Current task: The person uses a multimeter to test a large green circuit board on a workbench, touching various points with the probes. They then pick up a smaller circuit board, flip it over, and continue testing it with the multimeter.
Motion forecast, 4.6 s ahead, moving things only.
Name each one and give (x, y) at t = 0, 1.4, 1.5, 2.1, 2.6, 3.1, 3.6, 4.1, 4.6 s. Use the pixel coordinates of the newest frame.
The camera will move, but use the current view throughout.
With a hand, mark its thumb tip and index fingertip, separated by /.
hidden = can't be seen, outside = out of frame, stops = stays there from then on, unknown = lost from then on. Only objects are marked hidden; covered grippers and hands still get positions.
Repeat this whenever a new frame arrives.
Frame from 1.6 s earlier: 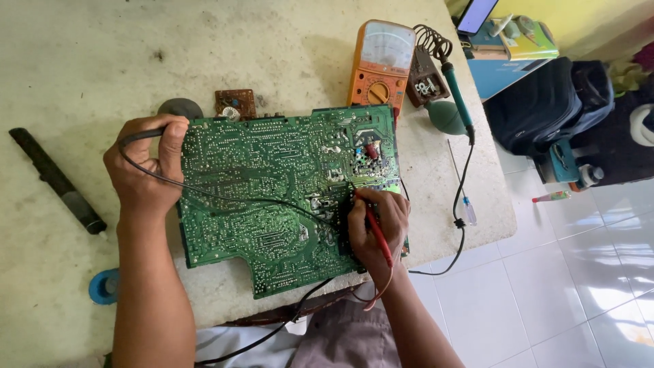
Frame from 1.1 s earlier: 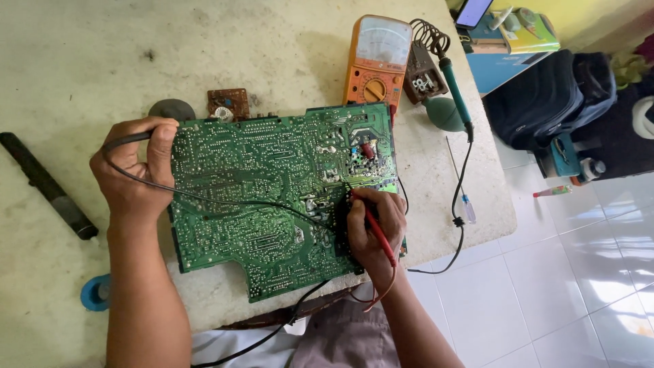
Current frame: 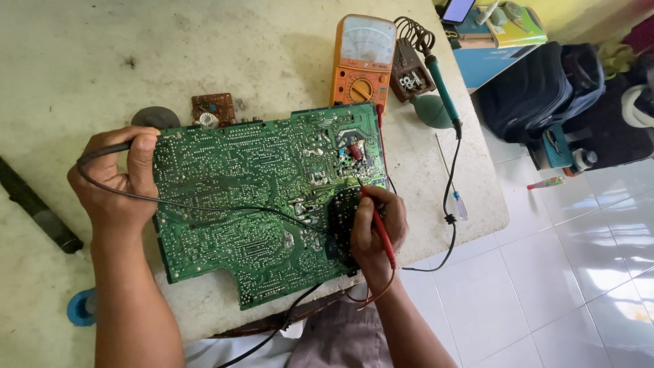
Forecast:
red multimeter probe: (382, 231) (401, 223) stops
right hand: (369, 201)/(366, 190) (383, 193)/(376, 187) (384, 192)/(376, 187) (384, 193)/(376, 187) (384, 194)/(375, 187) (383, 193)/(375, 187) (383, 194)/(376, 187) (385, 194)/(377, 187) (387, 191)/(380, 184)

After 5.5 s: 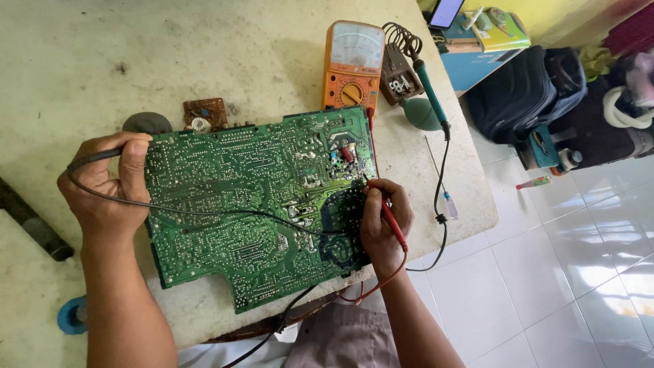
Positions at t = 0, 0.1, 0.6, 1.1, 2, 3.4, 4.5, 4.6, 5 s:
red multimeter probe: (391, 219) (394, 220) (395, 221) (396, 221) (432, 203) (412, 185) stops
right hand: (378, 191)/(370, 185) (380, 194)/(372, 186) (381, 194)/(373, 189) (380, 193)/(373, 188) (413, 176)/(407, 170) (401, 165)/(398, 161) stops

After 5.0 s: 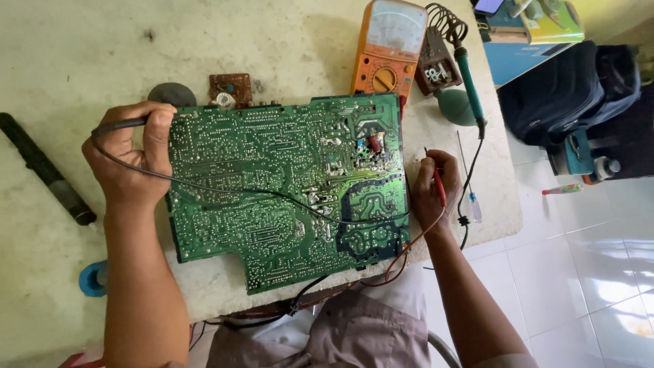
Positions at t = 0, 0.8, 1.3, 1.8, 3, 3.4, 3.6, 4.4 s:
red multimeter probe: (438, 182) (438, 182) (439, 184) (439, 183) (486, 207) (477, 209) (407, 265) (356, 276)
black multimeter probe: (130, 123) (126, 120) (124, 120) (125, 120) hidden (148, 128) (142, 123) (142, 123)
left hand: (159, 112)/(166, 110) (161, 112)/(167, 108) (159, 108)/(164, 105) (161, 108)/(164, 105) (222, 95)/(220, 103) (180, 115)/(183, 116) (173, 110)/(178, 113) (168, 116)/(179, 112)
right hand: (428, 161)/(427, 157) (428, 160)/(427, 156) (429, 161)/(429, 157) (430, 161)/(429, 157) (478, 173)/(477, 163) (462, 176)/(462, 169) (385, 224)/(380, 217) (340, 248)/(332, 239)

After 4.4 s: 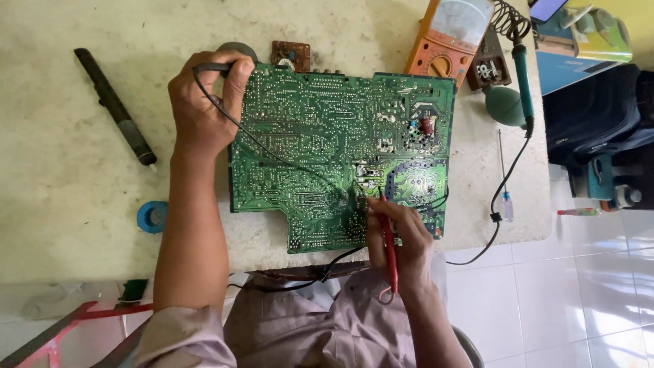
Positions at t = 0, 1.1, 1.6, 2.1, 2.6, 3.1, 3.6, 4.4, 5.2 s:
red multimeter probe: (389, 245) (394, 226) (393, 225) (394, 223) (395, 224) (394, 222) (400, 228) (399, 228) (391, 229)
right hand: (375, 218)/(371, 207) (375, 198)/(375, 195) (373, 195)/(373, 191) (373, 194)/(372, 192) (373, 194)/(372, 192) (373, 194)/(373, 192) (377, 197)/(373, 197) (377, 196)/(372, 196) (370, 204)/(374, 192)

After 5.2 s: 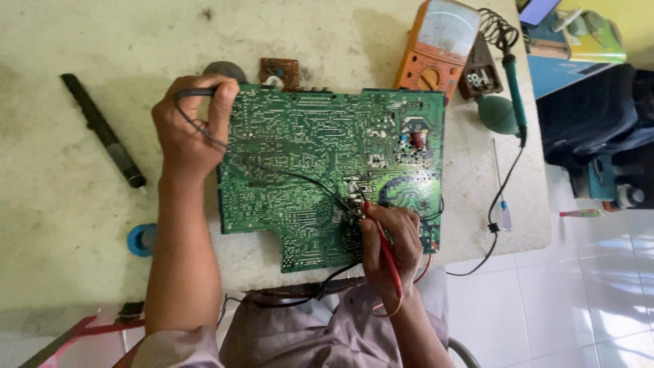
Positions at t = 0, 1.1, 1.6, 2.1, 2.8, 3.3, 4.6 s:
red multimeter probe: (385, 248) (360, 267) (361, 267) (361, 266) (375, 270) (425, 230) (471, 183)
black multimeter probe: (200, 92) (202, 94) (203, 89) (201, 95) (207, 104) (367, 203) hidden
left hand: (234, 84)/(233, 86) (218, 84)/(230, 79) (217, 90)/(221, 68) (221, 93)/(227, 67) (231, 108)/(240, 101) (349, 233)/(348, 187) (238, 58)/(234, 51)
right hand: (363, 223)/(366, 211) (343, 253)/(350, 239) (345, 252)/(351, 238) (345, 253)/(350, 239) (353, 246)/(370, 232) (416, 189)/(387, 188) (401, 191)/(431, 156)

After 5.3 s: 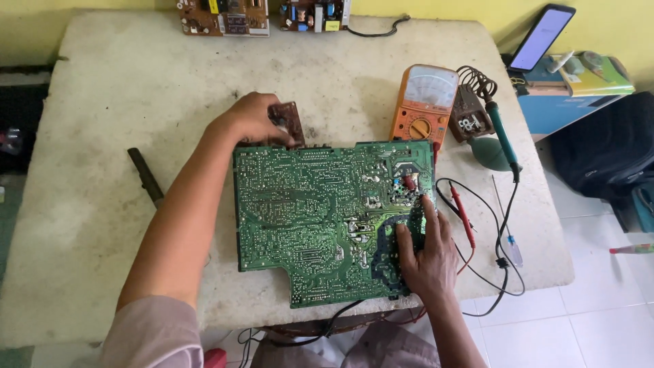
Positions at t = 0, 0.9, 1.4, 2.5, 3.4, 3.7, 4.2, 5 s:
small brown and green circuit board: (287, 123) (321, 210) (332, 206) (335, 202) (334, 202) (334, 204) (337, 197) (368, 135)
left hand: (291, 147)/(278, 120) (311, 224)/(309, 217) (336, 240)/(327, 223) (329, 200)/(333, 180) (326, 197)/(330, 180) (322, 195)/(329, 180) (284, 272)/(258, 261) (303, 304)/(288, 310)
right hand: (399, 228)/(424, 196) (397, 227)/(418, 204) (342, 226)/(354, 201) (342, 219)/(357, 199) (343, 218)/(356, 198) (342, 220)/(357, 198) (351, 211)/(352, 198) (386, 134)/(384, 136)

